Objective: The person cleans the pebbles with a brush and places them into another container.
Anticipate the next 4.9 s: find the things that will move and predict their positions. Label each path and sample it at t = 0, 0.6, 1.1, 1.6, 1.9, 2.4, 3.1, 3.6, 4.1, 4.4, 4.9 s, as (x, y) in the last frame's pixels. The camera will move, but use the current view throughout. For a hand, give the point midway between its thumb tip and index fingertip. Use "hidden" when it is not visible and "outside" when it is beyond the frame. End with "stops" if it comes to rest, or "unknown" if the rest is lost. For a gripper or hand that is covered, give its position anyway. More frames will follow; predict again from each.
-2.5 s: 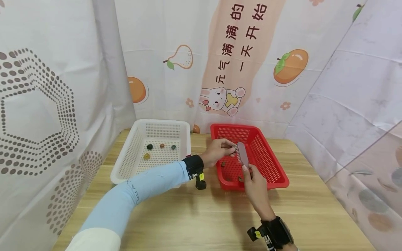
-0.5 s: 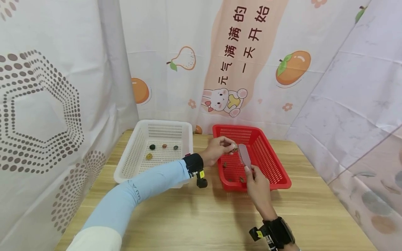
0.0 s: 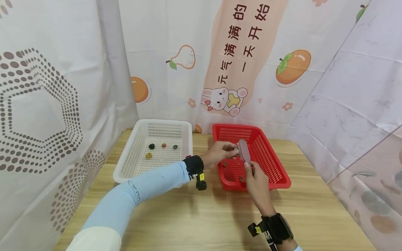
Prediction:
pink cleaning brush: (246, 155) (248, 156) (246, 159) (249, 160) stops
pale pink pebble: (237, 151) (241, 150) (236, 147) (226, 142) (218, 140) (195, 137) (168, 140) (164, 145) (162, 148) (162, 152) (161, 155)
left hand: (242, 150) (244, 150) (242, 148) (231, 143) (222, 139) (200, 136) (172, 139) (168, 145) (166, 149) (165, 152) (165, 155)
right hand: (249, 164) (252, 165) (250, 169) (254, 169) stops

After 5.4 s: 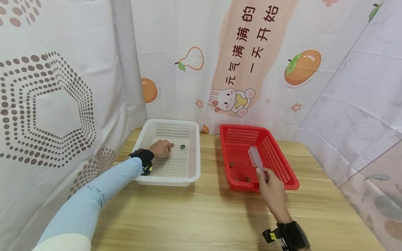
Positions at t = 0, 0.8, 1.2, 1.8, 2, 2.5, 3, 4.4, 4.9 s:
pink cleaning brush: (258, 161) (258, 162) (258, 162) (255, 161) (254, 160) (240, 151) (224, 149) (162, 165) (161, 173)
left hand: (172, 156) (173, 157) (173, 157) (174, 146) (168, 140) (144, 146) (133, 158) (129, 163) (129, 163)
right hand: (263, 170) (264, 171) (264, 171) (262, 169) (261, 168) (247, 160) (233, 158) (176, 167) (172, 175)

